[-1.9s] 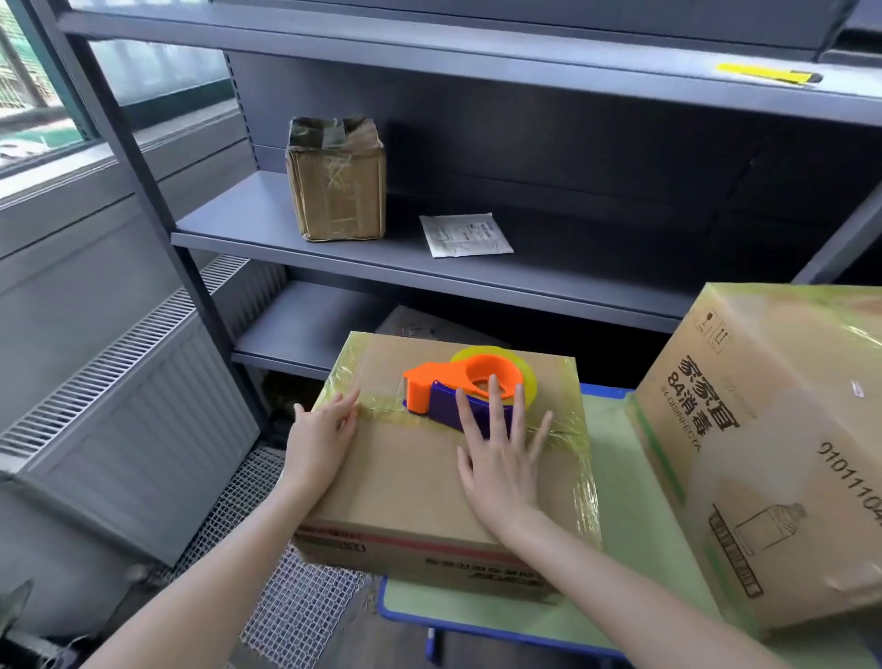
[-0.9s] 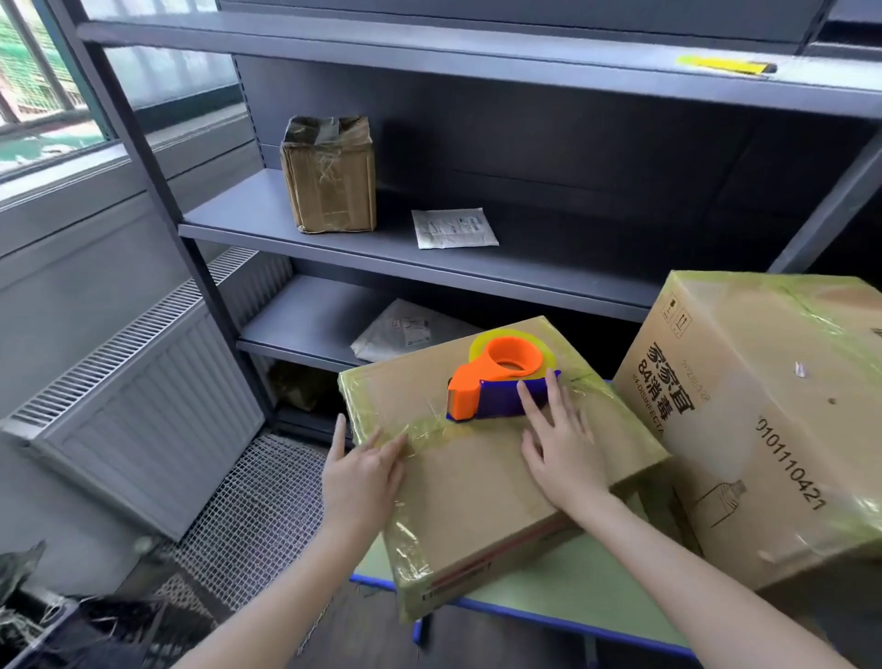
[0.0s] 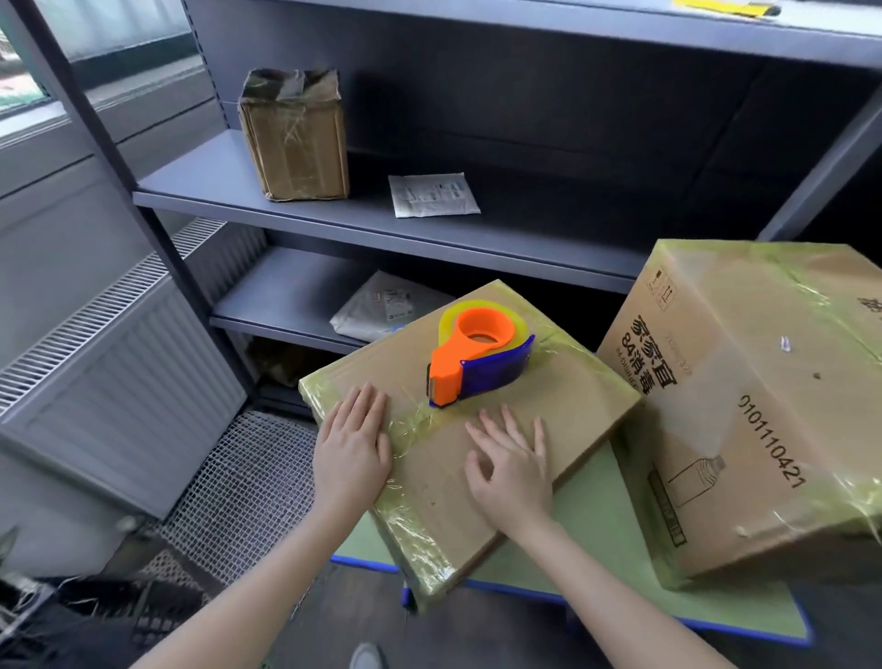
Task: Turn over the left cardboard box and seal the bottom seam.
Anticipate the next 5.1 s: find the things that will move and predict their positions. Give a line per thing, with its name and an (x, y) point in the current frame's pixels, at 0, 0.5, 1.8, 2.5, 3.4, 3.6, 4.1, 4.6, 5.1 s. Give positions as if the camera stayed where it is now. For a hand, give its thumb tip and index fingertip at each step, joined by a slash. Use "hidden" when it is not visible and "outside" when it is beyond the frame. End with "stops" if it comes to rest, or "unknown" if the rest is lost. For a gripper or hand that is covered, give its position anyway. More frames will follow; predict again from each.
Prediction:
low cardboard box with yellow tape: (462, 428) (462, 419) (489, 414) stops
orange and blue tape dispenser: (478, 352) (471, 344) (471, 332) (464, 340) (475, 394) (472, 408) (465, 489) (527, 487) (518, 483)
left hand: (377, 432)/(377, 409) (420, 438)/(399, 411) (465, 382)/(462, 362) (450, 375)/(455, 378) (402, 386)/(407, 393) (403, 394)/(402, 403) (365, 452)/(355, 463) (353, 451)/(347, 463) (352, 449)/(345, 473)
right hand: (472, 450)/(463, 415) (476, 428)/(481, 391) (521, 355)/(503, 305) (493, 346)/(474, 329) (470, 411)/(426, 327) (462, 424)/(419, 342) (426, 500)/(384, 418) (461, 490)/(437, 427) (443, 478)/(430, 421)

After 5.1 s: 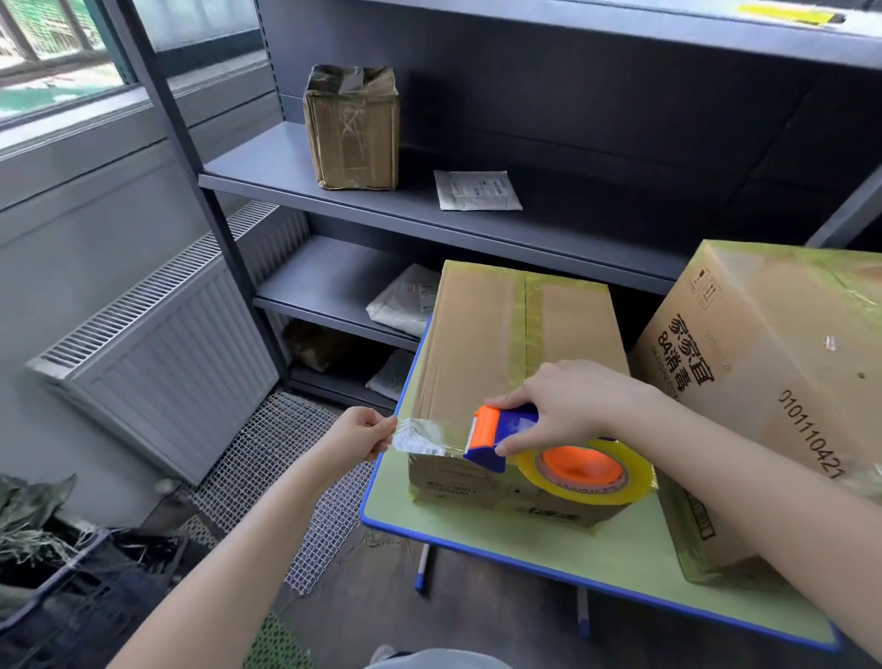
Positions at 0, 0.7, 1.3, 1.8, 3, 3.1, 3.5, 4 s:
low cardboard box with yellow tape: (521, 393) (521, 393) (521, 393) (502, 379) (510, 380) (507, 380) (496, 375) (475, 370)
orange and blue tape dispenser: (558, 452) (561, 452) (549, 445) (503, 421) (624, 437) (622, 437) (594, 436) (608, 450)
left hand: (396, 417)/(389, 438) (415, 423)/(400, 449) (428, 449)/(441, 420) (417, 424)/(410, 399) (491, 447)/(468, 404) (508, 447)/(477, 406) (487, 424)/(456, 399) (447, 429)/(426, 399)
right hand: (488, 441)/(475, 392) (484, 447)/(471, 399) (477, 439)/(478, 399) (431, 412)/(441, 381) (555, 428)/(535, 394) (556, 429)/(536, 395) (529, 419)/(512, 386) (545, 428)/(523, 392)

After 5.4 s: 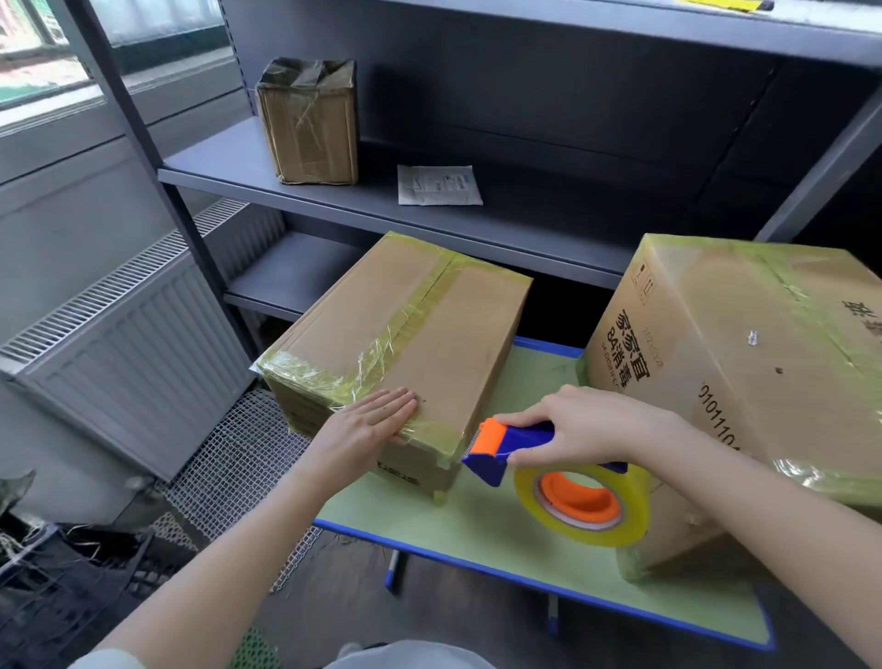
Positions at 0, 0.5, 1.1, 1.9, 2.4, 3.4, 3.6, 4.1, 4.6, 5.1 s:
low cardboard box with yellow tape: (400, 361) (404, 355) (404, 355) (404, 355) (399, 361) (423, 363) (433, 362) stops
orange and blue tape dispenser: (561, 477) (562, 481) (585, 490) (574, 499) (501, 361) (462, 329) stops
left hand: (393, 429)/(409, 400) (464, 460)/(468, 427) (461, 453)/(471, 426) (470, 437)/(466, 415) (423, 436)/(435, 409) (335, 410)/(334, 410) (298, 393)/(309, 410) (324, 400)/(311, 420) (312, 400)/(298, 415) (311, 409)/(303, 421)
right hand: (497, 450)/(481, 414) (502, 462)/(483, 419) (524, 469)/(506, 432) (511, 462)/(515, 438) (476, 356)/(474, 305) (443, 354)/(413, 316) (448, 350)/(417, 314) (325, 403)/(316, 380) (333, 417)/(313, 389) (335, 419)/(318, 394)

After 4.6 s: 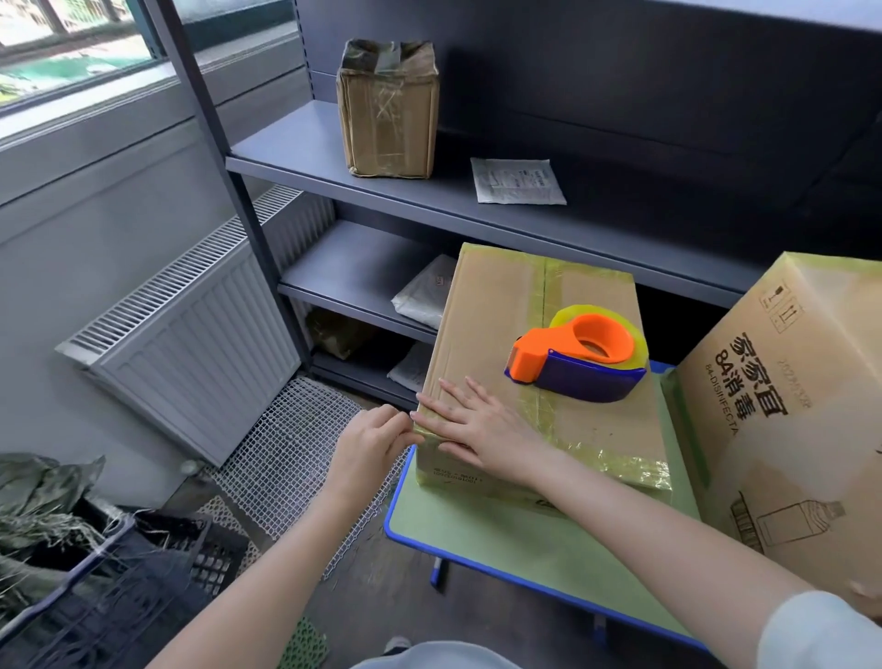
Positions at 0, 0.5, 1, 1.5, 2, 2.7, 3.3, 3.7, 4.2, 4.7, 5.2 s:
left hand: (420, 424)/(400, 436) (417, 432)/(403, 442) (490, 449)/(480, 414) (532, 447)/(517, 412) (576, 459)/(583, 428) (660, 479)/(645, 444) (665, 496)/(641, 445) (661, 484)/(655, 450) (656, 480)/(648, 451) (632, 473)/(631, 458) (516, 405)/(513, 390)
right hand: (439, 441)/(414, 409) (440, 443)/(418, 413) (516, 465)/(497, 398) (537, 467)/(533, 397) (589, 475)/(583, 409) (663, 483)/(645, 409) (651, 478)/(641, 405) (650, 477)/(643, 407) (648, 475)/(642, 410) (638, 448)/(639, 422) (570, 377)/(584, 327)

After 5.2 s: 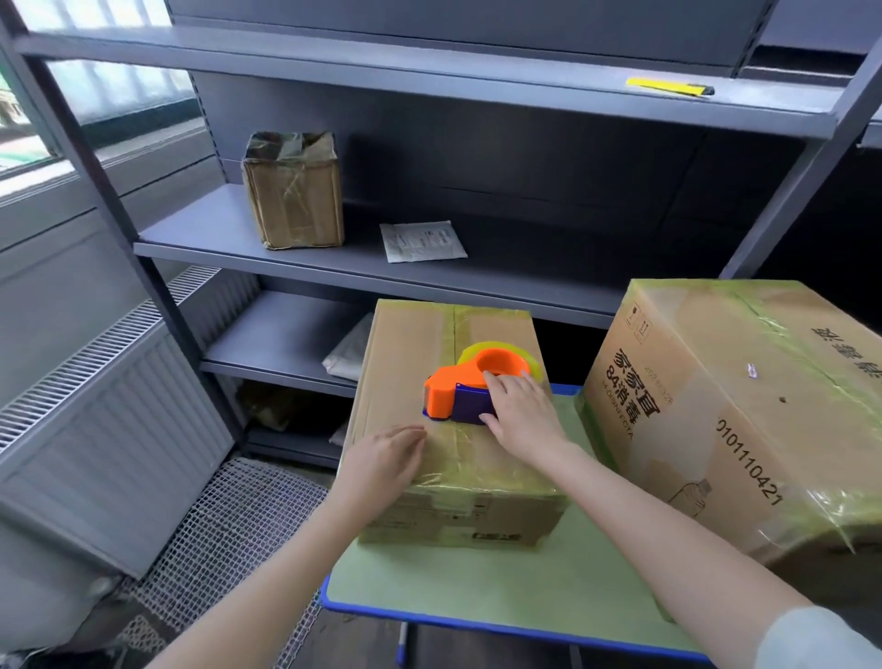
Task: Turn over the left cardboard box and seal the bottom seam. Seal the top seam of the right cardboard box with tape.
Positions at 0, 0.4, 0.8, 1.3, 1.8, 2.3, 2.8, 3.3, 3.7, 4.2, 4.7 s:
orange and blue tape dispenser: (480, 383) (485, 388) (498, 409) (513, 420) (564, 377) (746, 360) (797, 378) (797, 379) (796, 376) (796, 376) (799, 394)
left hand: (424, 439)/(426, 428) (436, 426)/(430, 382) (457, 446)/(457, 400) (465, 442)/(469, 401) (515, 403)/(524, 364) (699, 380)/(718, 343) (751, 389)/(770, 351) (744, 297)/(746, 298) (741, 291)/(732, 304) (729, 302)/(720, 288) (713, 309)/(699, 297)
right hand: (477, 408)/(483, 361) (475, 414)/(487, 382) (498, 443)/(495, 407) (504, 454)/(508, 421) (561, 417)/(564, 383) (758, 397)/(762, 359) (806, 404)/(828, 350) outside outside outside outside

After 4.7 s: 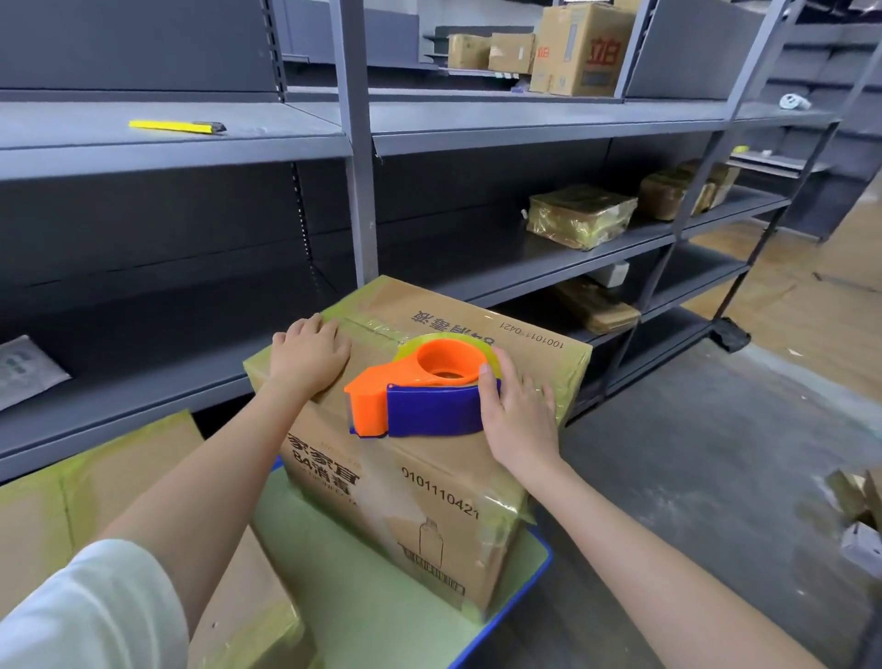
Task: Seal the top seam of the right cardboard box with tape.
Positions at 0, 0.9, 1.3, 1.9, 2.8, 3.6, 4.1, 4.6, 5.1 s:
orange and blue tape dispenser: (425, 388) (444, 389) (439, 389) (390, 401) (386, 404) (342, 385) (341, 384) (308, 371) (358, 348)
large printed cardboard box: (420, 435) (412, 455) stops
left hand: (346, 333)/(336, 322) (293, 432)/(241, 425) (297, 448)/(240, 455) (380, 458)/(357, 412) (321, 437)/(333, 430) (240, 403)/(239, 408) (233, 404)/(234, 407) (169, 397)/(165, 405) (157, 437)/(155, 445)
right hand: (486, 362)/(492, 339) (485, 330)/(444, 326) (480, 322)/(434, 323) (450, 346)/(434, 346) (388, 381)/(411, 400) (323, 422)/(274, 332) (321, 381)/(245, 313) (297, 367)/(204, 317) (315, 365)/(260, 323)

